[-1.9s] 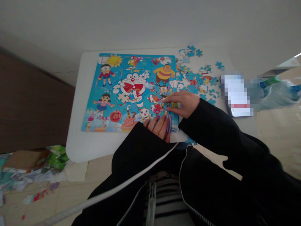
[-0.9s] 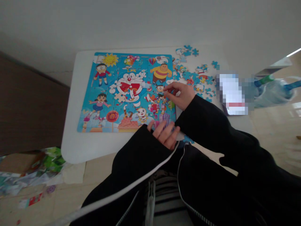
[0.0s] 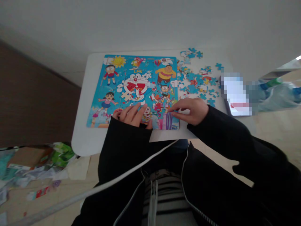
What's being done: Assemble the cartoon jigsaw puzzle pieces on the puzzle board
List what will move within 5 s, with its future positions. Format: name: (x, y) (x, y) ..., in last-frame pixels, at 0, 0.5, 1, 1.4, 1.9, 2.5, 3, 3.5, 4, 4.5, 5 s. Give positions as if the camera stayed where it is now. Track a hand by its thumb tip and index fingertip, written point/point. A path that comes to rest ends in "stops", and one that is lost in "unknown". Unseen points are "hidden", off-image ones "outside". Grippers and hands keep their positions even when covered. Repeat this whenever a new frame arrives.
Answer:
left hand: (152, 120)/(149, 107) (149, 116)/(149, 111) (154, 116)/(154, 113) (151, 117)/(149, 110) (146, 117)/(146, 114) (151, 122)/(152, 117) (148, 121)/(149, 118) (146, 119)/(146, 116) stops
right hand: (172, 113)/(167, 113) (164, 109)/(156, 106) (164, 106)/(157, 103) (162, 113)/(156, 110) (161, 115)/(155, 111) (161, 113)/(158, 112) stops

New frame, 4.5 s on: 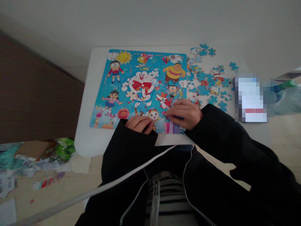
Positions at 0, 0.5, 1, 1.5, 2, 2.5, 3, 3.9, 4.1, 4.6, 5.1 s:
left hand: (153, 122)/(153, 120) (153, 121)/(152, 120) (152, 121)/(151, 120) (151, 122)/(150, 121) (151, 120)/(151, 118) (151, 121)/(151, 119) (158, 123)/(159, 118) (161, 121)/(164, 117) (161, 121)/(164, 117) (160, 121)/(163, 117) (157, 122)/(162, 116)
right hand: (168, 116)/(163, 116) (168, 115)/(164, 116) (167, 116)/(164, 116) (167, 117)/(163, 117) (167, 116)/(163, 116) (167, 116)/(162, 116) (166, 116)/(162, 117) (223, 92)/(219, 89) (228, 93)/(226, 90) (218, 111)/(216, 107) (205, 122)/(201, 115)

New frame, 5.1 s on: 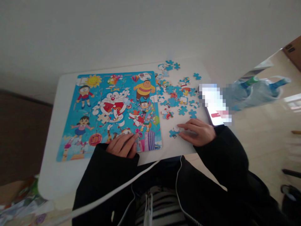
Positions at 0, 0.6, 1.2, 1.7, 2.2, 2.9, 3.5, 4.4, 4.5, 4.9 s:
blue jigsaw piece with dark markings: hidden (171, 90) (171, 90) (168, 111) (144, 131) (148, 129) (170, 90) hidden hidden hidden
pale blue jigsaw piece: hidden hidden hidden hidden hidden hidden hidden (165, 83) (167, 83) (173, 80)
left hand: (134, 141)/(137, 135) (133, 141)/(137, 135) (134, 141)/(137, 135) (135, 141)/(138, 135) (137, 142)/(139, 135) (142, 137)/(138, 135) stops
right hand: (180, 133)/(177, 126) (169, 127)/(164, 124) (174, 105)/(167, 96) (170, 111)/(168, 108) (147, 131)/(146, 129) (153, 131)/(150, 127) (174, 97)/(172, 96) (168, 88)/(163, 83) (169, 89)/(164, 84) (178, 80)/(174, 80)

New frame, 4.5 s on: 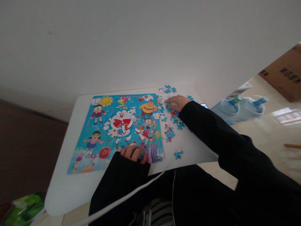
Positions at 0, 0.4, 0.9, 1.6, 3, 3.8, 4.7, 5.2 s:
pale blue jigsaw piece: (166, 102) (172, 100) (170, 99) (174, 97) hidden hidden hidden hidden
right hand: (168, 107)/(164, 103) (175, 100)/(172, 100) (170, 103)/(169, 101) (175, 97)/(175, 98) (174, 118)/(168, 114) (182, 141)/(175, 136) (170, 140)/(170, 136) (187, 137)/(187, 132)

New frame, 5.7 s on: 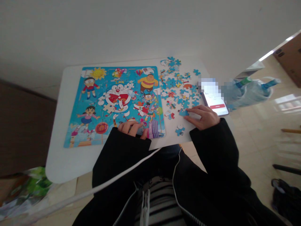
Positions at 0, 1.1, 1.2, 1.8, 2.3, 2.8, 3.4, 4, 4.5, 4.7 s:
sky-blue jigsaw piece: (183, 112) (180, 117) (180, 116) (164, 103) (152, 107) (156, 105) (177, 99) (169, 105) (165, 97) (155, 93)
left hand: (145, 127)/(143, 125) (146, 128)/(143, 124) (146, 127)/(143, 124) (145, 127)/(143, 125) (146, 129)/(143, 124) (143, 133)/(141, 128) (149, 113)/(148, 103) (150, 115)/(151, 106) (150, 118)/(151, 109) (151, 118)/(151, 110)
right hand: (185, 116)/(185, 110) (184, 119)/(182, 113) (183, 117)/(182, 112) (165, 102)/(163, 102) (153, 112)/(148, 102) (157, 112)/(151, 99) (179, 99)/(177, 94) (170, 109)/(168, 100) (167, 100)/(162, 98) (158, 95)/(152, 94)

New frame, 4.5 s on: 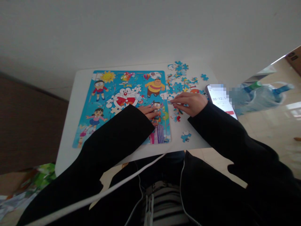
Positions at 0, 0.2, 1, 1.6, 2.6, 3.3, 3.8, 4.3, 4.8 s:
sky-blue jigsaw piece: (171, 102) (162, 97) (162, 100) (162, 99) (161, 102) (161, 100) hidden hidden hidden
left hand: (156, 122)/(157, 113) (156, 123)/(157, 114) (156, 123)/(157, 114) (156, 123)/(157, 115) (156, 125)/(157, 118) (165, 145)/(163, 131) (162, 144)/(161, 132) (162, 142)/(161, 132) (165, 142)/(161, 136)
right hand: (173, 104)/(168, 102) (164, 99)/(158, 98) (163, 103)/(161, 99) (163, 101)/(162, 97) (162, 104)/(161, 102) (161, 108)/(157, 103) (159, 111)/(155, 107) stops

